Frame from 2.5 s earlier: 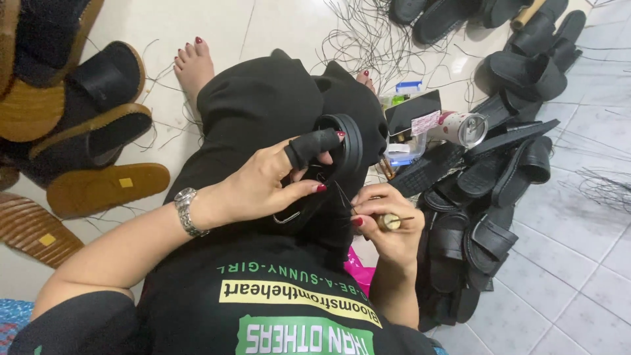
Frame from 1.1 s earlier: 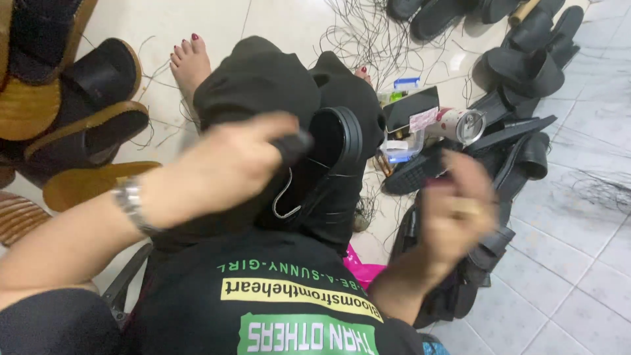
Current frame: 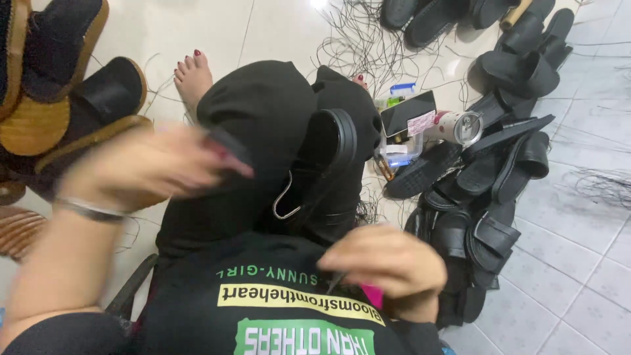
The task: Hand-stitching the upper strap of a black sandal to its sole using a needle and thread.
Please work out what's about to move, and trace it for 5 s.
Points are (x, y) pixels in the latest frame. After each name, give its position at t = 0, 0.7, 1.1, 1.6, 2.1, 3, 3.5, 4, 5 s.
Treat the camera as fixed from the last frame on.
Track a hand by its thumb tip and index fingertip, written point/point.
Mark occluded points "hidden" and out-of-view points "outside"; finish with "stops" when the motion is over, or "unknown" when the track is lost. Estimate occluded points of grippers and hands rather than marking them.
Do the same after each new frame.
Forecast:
black sandal: (321, 163) (322, 167) (324, 170) (322, 174) (325, 167) (329, 176) (321, 171) (325, 169) (308, 154)
wooden-handled stitching awl: (340, 278) (367, 200) (366, 201) (363, 211) (360, 197) (400, 228) (384, 210) (385, 207) (352, 146)
black stitching thread: (296, 182) (307, 180) (307, 180) (307, 180) (322, 176) (360, 203) (339, 196) (322, 181) (302, 136)
left hand: (206, 154)/(227, 161) (327, 148)/(320, 131) (335, 150)/(333, 133) (332, 156)/(337, 139) (297, 179)/(281, 171) (312, 200)/(327, 165) (321, 185)/(326, 153) (303, 198)/(288, 188) (294, 200)/(269, 204)
right hand: (347, 266)/(326, 246) (369, 210)/(348, 173) (359, 208)/(344, 176) (361, 215)/(344, 187) (355, 204)/(354, 179) (406, 253)/(388, 212) (351, 222)/(356, 220) (355, 207)/(345, 198) (332, 126)/(336, 92)

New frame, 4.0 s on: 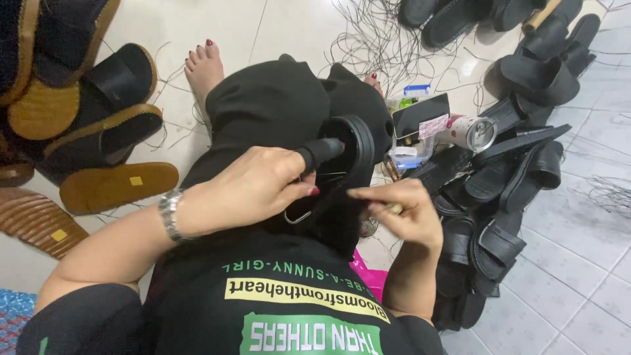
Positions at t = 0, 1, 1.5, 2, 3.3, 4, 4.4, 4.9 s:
black sandal: (337, 168) (320, 152) (336, 156) (343, 162) (341, 168) (340, 174) (341, 172) (337, 162)
wooden-handled stitching awl: (394, 208) (364, 145) (376, 170) (374, 199) (382, 204) (381, 210) (369, 196) (368, 192)
black stitching thread: (333, 179) (315, 134) (333, 158) (337, 172) (320, 179) (320, 179) (320, 179) (327, 170)
left hand: (314, 195)/(299, 186) (304, 198)/(279, 201) (307, 163)/(287, 169) (333, 136)/(332, 158) (355, 154)/(345, 130) (359, 168)/(330, 133) (356, 165)/(323, 128) (315, 177)/(279, 174)
right hand: (365, 207)/(355, 197) (346, 126)/(351, 92) (343, 162)/(358, 126) (347, 179)/(346, 188) (377, 214)/(365, 172) (374, 219)/(365, 189) (370, 214)/(356, 184) (358, 197)/(361, 182)

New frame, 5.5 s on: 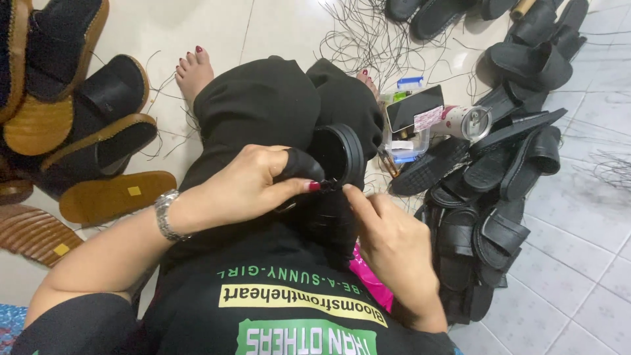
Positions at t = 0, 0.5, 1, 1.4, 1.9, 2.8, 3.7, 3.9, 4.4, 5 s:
black sandal: (330, 168) (324, 168) (332, 166) (315, 158) (315, 158) (315, 158) (324, 162) (328, 162) (325, 161) (321, 161)
wooden-handled stitching awl: (359, 205) (384, 215) (390, 198) (484, 209) (364, 200) (318, 254) (377, 188) (379, 192) (367, 188) (356, 182)
black stitching thread: (328, 184) (336, 194) (336, 186) (275, 135) (311, 169) (321, 182) (313, 164) stops
left hand: (314, 190)/(319, 182) (320, 179)/(326, 140) (306, 185)/(300, 172) (188, 80)/(170, 71) (292, 177)/(254, 175) (294, 151)/(310, 168) (332, 146)/(312, 121) (340, 146)/(316, 122) (337, 148)/(300, 118) (329, 148)/(322, 112)
right hand: (362, 209)/(348, 186) (344, 221)/(349, 215) (367, 200)/(359, 196) (516, 219)/(498, 217) (333, 191)/(344, 177) (320, 254)/(306, 238) (376, 197)/(354, 163) (376, 203)/(356, 165) (365, 199)/(352, 171) (353, 191)/(348, 168)

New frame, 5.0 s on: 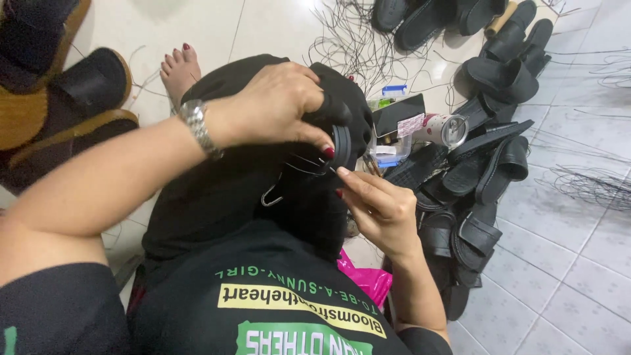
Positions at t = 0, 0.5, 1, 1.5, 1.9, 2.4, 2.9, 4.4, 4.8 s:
black sandal: (315, 163) (327, 153) (333, 165) (332, 164) (328, 166) (324, 165) (336, 168) (310, 142) (321, 138)
wooden-handled stitching awl: (350, 185) (349, 181) (366, 206) (390, 231) (376, 214) (377, 213) (402, 207) (345, 150) (358, 183)
black stitching thread: (306, 166) (326, 168) (334, 185) (351, 197) (342, 190) (336, 191) (356, 194) (301, 138) (313, 161)
left hand: (324, 150)/(318, 113) (301, 191)/(321, 180) (308, 193)/(330, 171) (327, 195)/(311, 178) (314, 179)/(333, 146) (313, 177)/(330, 145) (327, 185)/(334, 149) (276, 169)/(271, 186) (293, 192)/(261, 186)
right hand: (347, 194)/(343, 171) (351, 187)/(348, 172) (375, 221)/(354, 184) (399, 253)/(371, 212) (341, 210)/(348, 196) (340, 211)/(345, 205) (371, 205)/(374, 207) (333, 131)/(337, 104) (329, 169)/(332, 171)

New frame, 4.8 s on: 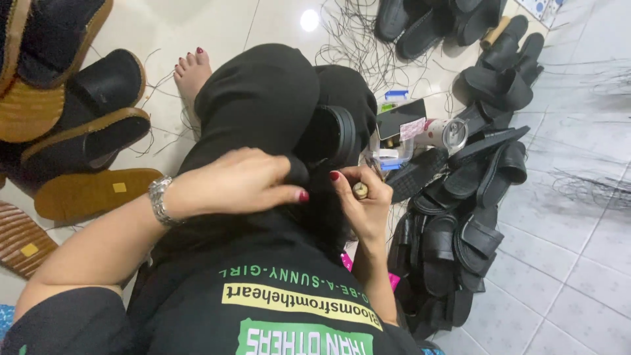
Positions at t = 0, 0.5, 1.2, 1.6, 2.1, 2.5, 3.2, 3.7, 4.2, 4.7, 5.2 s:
black sandal: (323, 148) (323, 148) (323, 148) (323, 148) (337, 153) (333, 154) (332, 161) (332, 161) (330, 152) (332, 157) (333, 159)
wooden-handled stitching awl: (361, 189) (359, 194) (364, 254) (370, 185) (369, 196) (365, 191) (357, 195) (355, 190) (349, 188) (353, 196) (376, 217)
black stitching thread: (319, 166) (328, 164) (307, 152) (287, 133) (313, 170) (313, 170) (313, 170) (313, 170) (319, 162) (330, 177) (339, 192)
left hand: (299, 197)/(268, 192) (324, 152)/(288, 159) (243, 129)/(236, 107) (211, 99)/(176, 73) (322, 174)/(324, 136) (313, 163)/(336, 127) (334, 159)/(316, 133) (335, 157)/(311, 130) (302, 193)/(295, 188) (314, 187)/(318, 174) (319, 179)/(324, 160)
right hand: (333, 176)/(336, 178) (333, 176)/(332, 183) (364, 261)/(343, 248) (363, 193)/(349, 162) (361, 204)/(350, 166) (357, 199)/(352, 166) (358, 211)/(345, 180) (354, 202)/(342, 175) (342, 193)/(345, 179) (357, 204)/(345, 181) (343, 212)/(345, 209)

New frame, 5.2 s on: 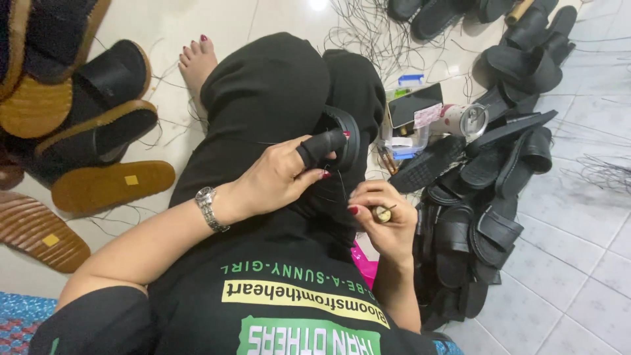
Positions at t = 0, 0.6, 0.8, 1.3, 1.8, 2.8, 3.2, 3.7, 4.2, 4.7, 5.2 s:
black sandal: (337, 153) (334, 157) (331, 152) (327, 145) (327, 145) (327, 145) (327, 145) (332, 151) stops
wooden-handled stitching awl: (383, 213) (389, 201) (360, 216) (583, 271) (356, 196) (384, 188) (377, 190) (374, 191) (372, 196) (368, 186) (363, 182)
black stitching thread: (343, 187) (344, 189) (324, 178) (282, 136) (325, 171) (315, 155) (314, 166) stops
left hand: (322, 174)/(328, 154) (315, 182)/(309, 170) (301, 195)/(292, 187) (65, 20)/(47, 37) (318, 165)/(283, 167) (126, 80)/(104, 69) (303, 129)/(278, 115) (343, 147)/(309, 130) (343, 155)/(313, 133) (347, 150)/(317, 128) (344, 149)/(317, 129)
right hand: (348, 207)/(351, 205) (366, 202)/(364, 203) (338, 206)/(332, 190) (582, 249)/(615, 262) (330, 186)/(332, 190) (369, 196)/(358, 167) (369, 198)/(351, 170) (367, 198)/(352, 164) (369, 204)/(352, 175) (361, 192)/(347, 168) (359, 191)/(342, 166)

